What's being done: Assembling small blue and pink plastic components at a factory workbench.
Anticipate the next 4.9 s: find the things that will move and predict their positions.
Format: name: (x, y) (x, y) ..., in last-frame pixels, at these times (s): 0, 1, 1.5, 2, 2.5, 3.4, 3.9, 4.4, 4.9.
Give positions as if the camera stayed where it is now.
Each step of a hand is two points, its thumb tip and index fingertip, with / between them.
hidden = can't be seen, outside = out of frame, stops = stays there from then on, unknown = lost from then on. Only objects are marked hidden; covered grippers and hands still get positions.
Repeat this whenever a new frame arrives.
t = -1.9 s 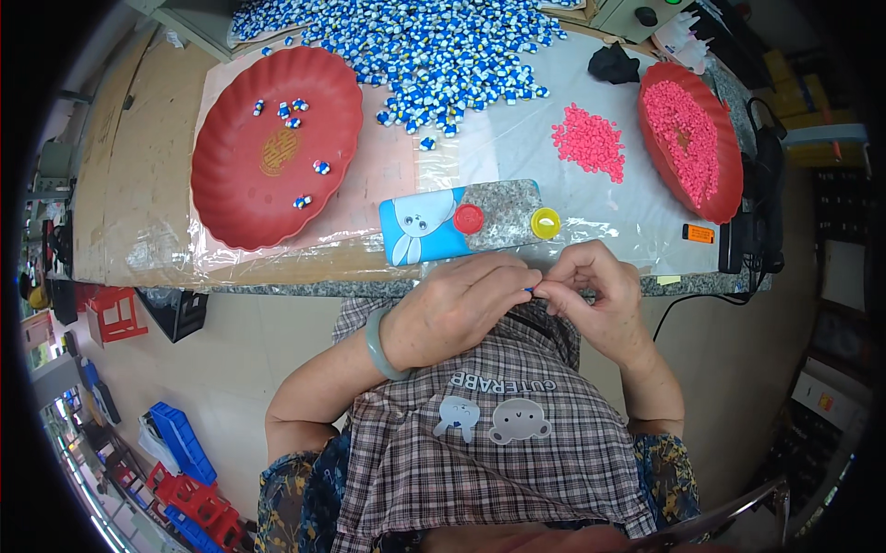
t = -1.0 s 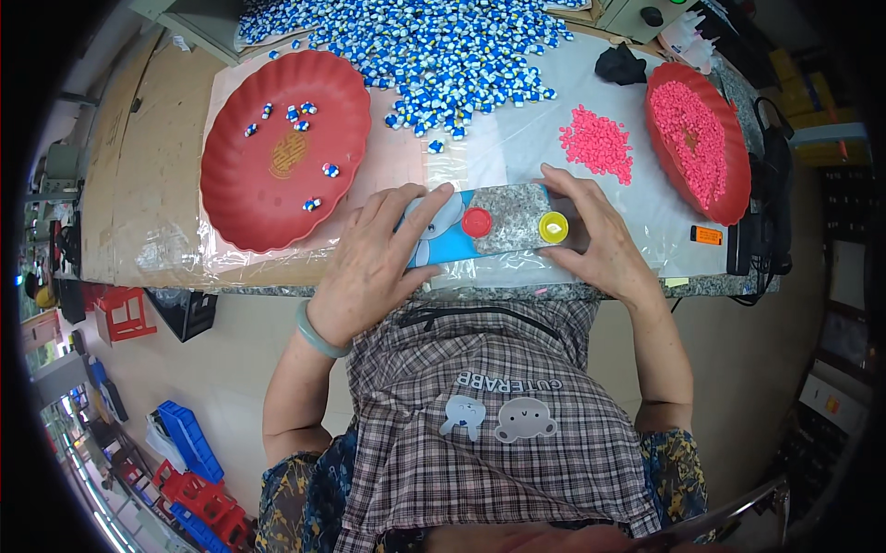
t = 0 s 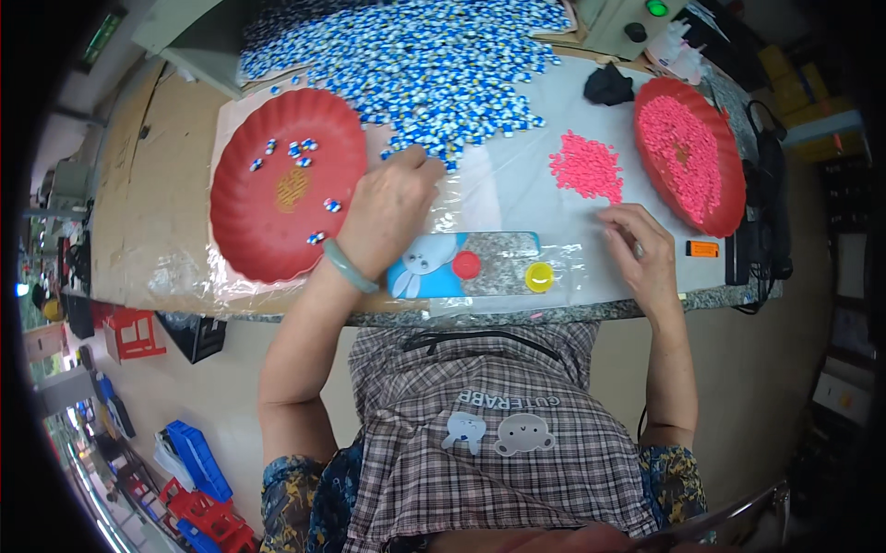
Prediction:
blue and white plastic part: hidden (454, 250) (467, 266) (490, 271) (521, 301) (508, 310) (490, 284) (500, 289) (525, 288)
tiny pink plastic piece: hidden hidden hidden hidden (554, 300) (560, 284) (563, 277) (558, 282) (554, 289)
left hand: (426, 186)/(429, 182) (454, 263)/(467, 235) (470, 275)/(484, 257) (496, 277)/(511, 261) (543, 306)/(543, 294) (537, 314)/(543, 312) (491, 292)/(509, 270) (497, 293)/(511, 268) (518, 296)/(529, 270)
right hand: (609, 233)/(605, 215) (598, 207)/(599, 200) (600, 214)/(600, 207) (593, 224)/(600, 212) (560, 302)/(573, 270) (557, 306)/(558, 305) (574, 280)/(575, 273) (569, 278)/(568, 272) (559, 290)/(565, 282)

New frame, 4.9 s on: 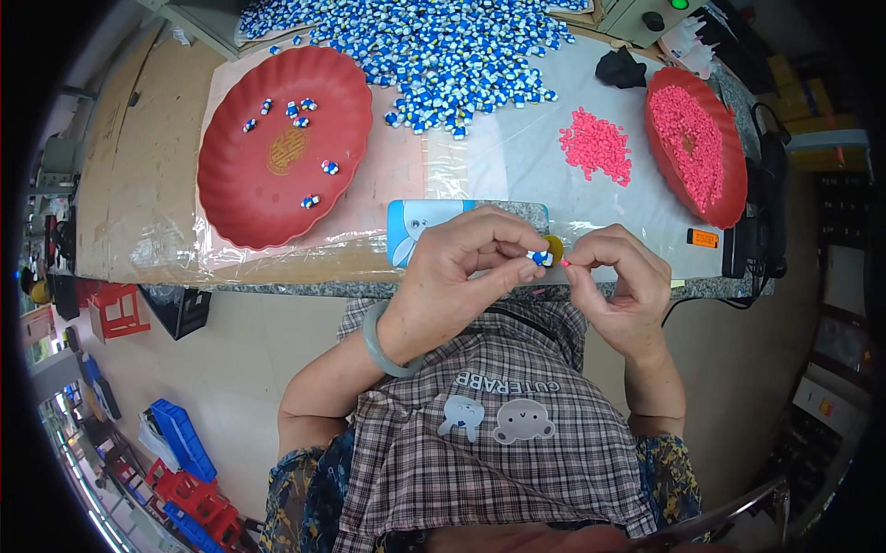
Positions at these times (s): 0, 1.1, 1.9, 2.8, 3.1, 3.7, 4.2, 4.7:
blue and white plastic part: (540, 259) (482, 235) (259, 119) stops
blue and white plastic part: hidden hidden hidden (545, 231) (539, 242) (539, 246) (538, 243) (529, 242)
tiny pink plastic piece: (563, 263) (489, 235) hidden hidden hidden hidden hidden hidden
tiny pink plastic piece: hidden hidden hidden (577, 241) (563, 247) (564, 257) (579, 253) (565, 253)
left hand: (528, 268)/(540, 241) (457, 238)/(464, 222) (452, 139)/(460, 134) (549, 247)/(563, 228) (550, 252)/(556, 240) (549, 265)/(559, 256) (528, 253)/(548, 227) (519, 253)/(535, 229)
right hand: (569, 265)/(577, 256) (570, 251)/(579, 236) (598, 187)/(601, 182) (579, 245)/(589, 230) (565, 253)/(574, 245) (572, 256)/(577, 250) (586, 256)/(589, 249) (578, 257)/(578, 251)

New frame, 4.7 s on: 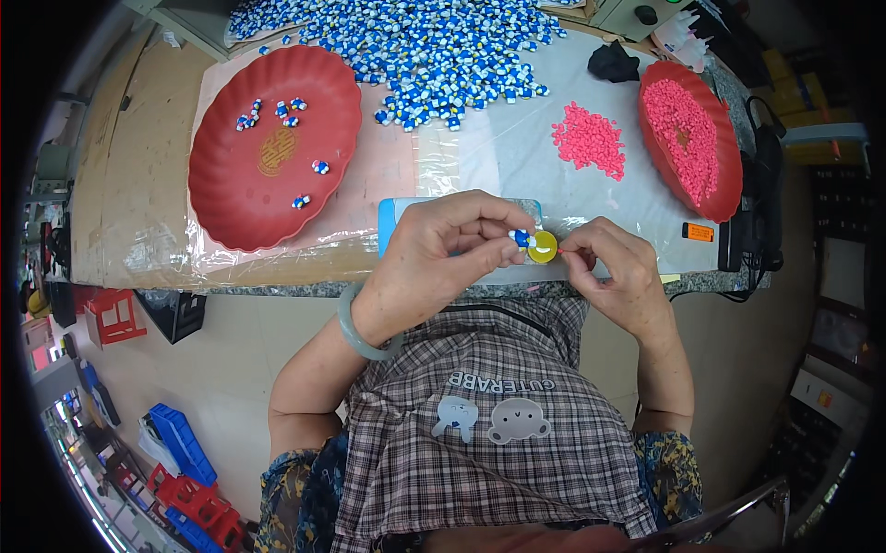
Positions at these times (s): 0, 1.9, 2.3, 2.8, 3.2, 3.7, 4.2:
blue and white plastic part: (522, 239) (468, 218) (243, 132) stops
blue and white plastic part: hidden hidden hidden hidden (497, 125) (532, 222) (533, 236)
left hand: (511, 250)/(527, 226) (450, 221)/(460, 207) (356, 151)/(371, 124) (446, 126)/(455, 121) (488, 139)/(497, 122) (541, 236)/(546, 223) (540, 251)/(545, 245)
right hand: (572, 253)/(572, 247) (561, 248)/(573, 233) (588, 173)/(588, 165) (590, 174)/(593, 167) (600, 196)/(602, 193) (570, 234)/(577, 215) (564, 249)/(570, 237)

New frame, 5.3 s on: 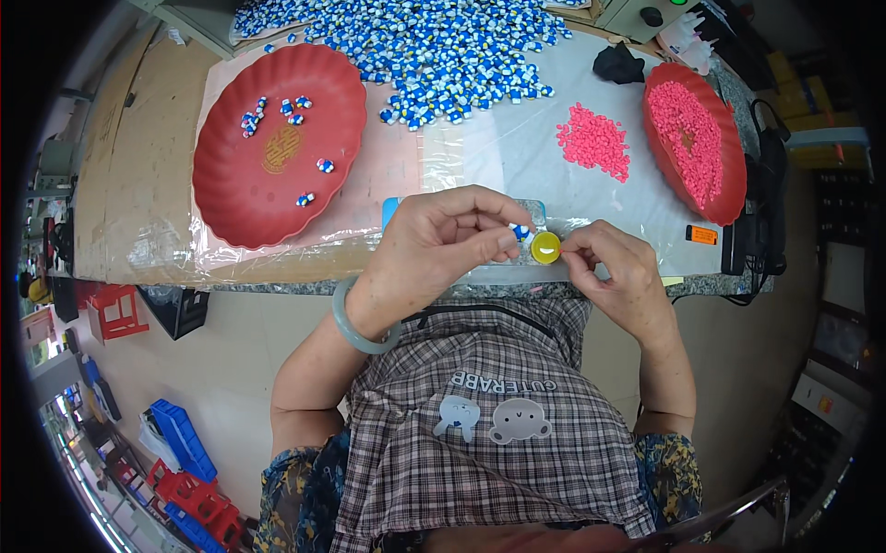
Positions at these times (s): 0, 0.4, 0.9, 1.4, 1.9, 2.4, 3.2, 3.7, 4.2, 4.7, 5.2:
blue and white plastic part: (522, 232) (533, 239) (546, 247) (546, 249) (346, 155) (333, 167) (315, 184) stops
blue and white plastic part: hidden hidden hidden hidden hidden hidden hidden (537, 179) (539, 194) (541, 209) (543, 225)
tiny pink plastic piece: (565, 250) (566, 251) (559, 248) (555, 246) (355, 156) hidden hidden hidden hidden hidden hidden
tiny pink plastic piece: hidden hidden hidden hidden hidden hidden hidden (585, 201) (566, 221) (568, 234) (570, 244)
left hand: (510, 239)/(522, 216) (520, 246)/(531, 220) (536, 253)/(545, 233) (534, 257)/(545, 239) (344, 175)/(352, 156) (339, 157)/(343, 141) (455, 131)/(466, 122) (523, 182)/(532, 173) (560, 229)/(558, 225) (565, 233)/(564, 232) (532, 233)/(547, 214)
right hand: (572, 253)/(574, 248) (576, 256)/(578, 247) (564, 254)/(570, 242) (557, 252)/(566, 243) (612, 208)/(617, 199) (584, 169)/(584, 160) (581, 187)/(579, 178) (588, 205)/(591, 195) (568, 230)/(578, 217) (570, 232)/(582, 224) (581, 247)/(585, 241)

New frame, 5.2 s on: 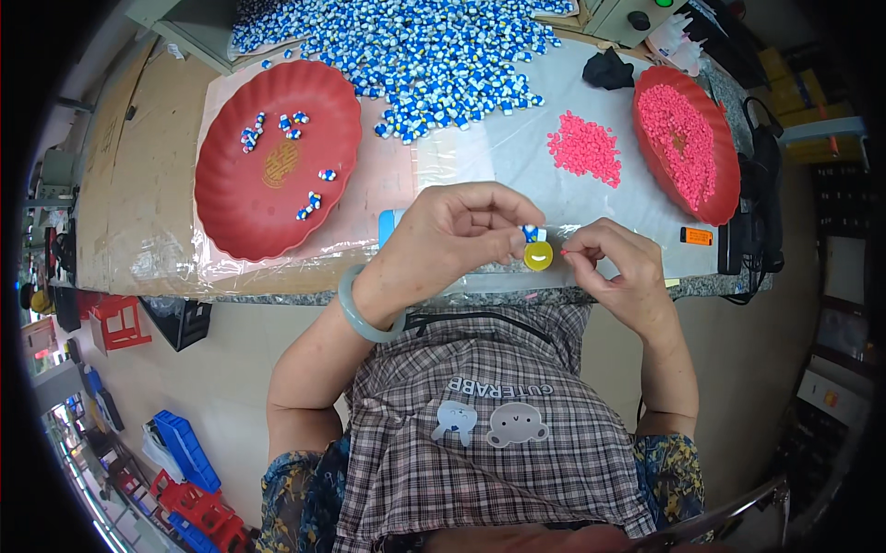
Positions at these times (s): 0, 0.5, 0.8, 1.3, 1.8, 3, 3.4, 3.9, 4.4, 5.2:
blue and white plastic part: (533, 234) (522, 241) (523, 245) (525, 248) (525, 248) (542, 260) (537, 268) (371, 189) (253, 143) (253, 143)
left hand: (522, 242)/(537, 223) (515, 253)/(527, 227) (516, 253)/(525, 231) (520, 255)/(525, 235) (523, 256)/(528, 234) (529, 266)/(538, 251) (524, 272)/(535, 262) (314, 162)/(318, 138) (406, 148)/(415, 112) (449, 155)/(458, 129)
right hand: (573, 254)/(576, 247) (564, 261)/(566, 253) (565, 262)/(565, 254) (567, 262)/(567, 254) (569, 261)/(570, 253) (554, 260)/(562, 254) (547, 267)/(564, 256) (595, 184)/(596, 176) (591, 189)/(590, 179) (597, 192)/(597, 190)

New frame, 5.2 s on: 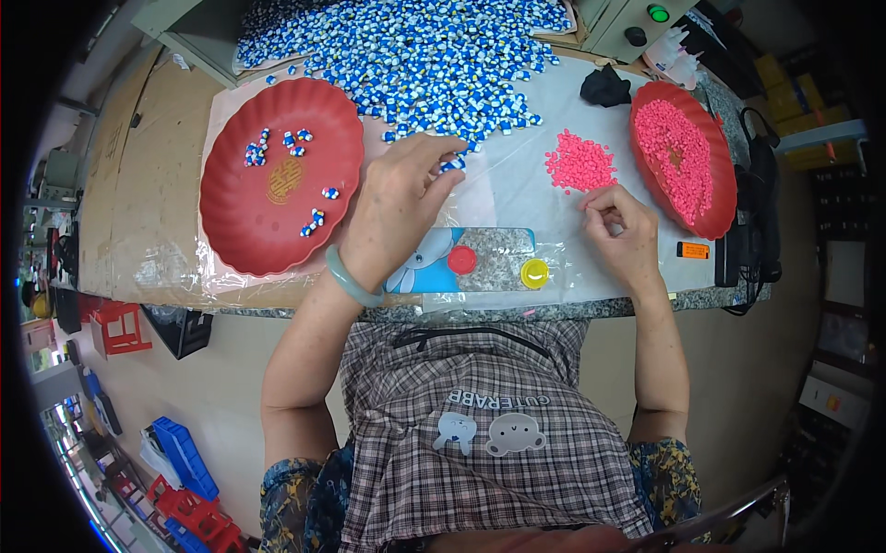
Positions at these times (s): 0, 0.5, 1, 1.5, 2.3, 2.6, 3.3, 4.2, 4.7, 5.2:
blue and white plastic part: (450, 165) (527, 221) (516, 228) (516, 225) (500, 224) (502, 222) hidden (539, 264) (538, 264) (489, 240)
tiny pink plastic piece: (583, 206) (572, 230) (565, 235) (557, 241) (563, 260) (560, 267) hidden (558, 268) (546, 262) hidden
left hand: (448, 175)/(458, 150) (544, 233)/(548, 226) (542, 238)/(541, 236) (553, 237)/(550, 241) (494, 235)/(541, 220) (492, 236)/(528, 213) (487, 217)/(506, 218) (534, 280)/(541, 249) (532, 276)/(543, 254) (467, 241)/(482, 223)
right hand: (594, 209)/(594, 207) (573, 235)/(579, 219) (560, 250)/(549, 222) (565, 249)/(569, 237) (572, 263)/(574, 257) (568, 270)/(571, 265) (561, 275)/(563, 271) (565, 269)/(568, 262) (553, 266)/(556, 261) (573, 246)/(582, 229)

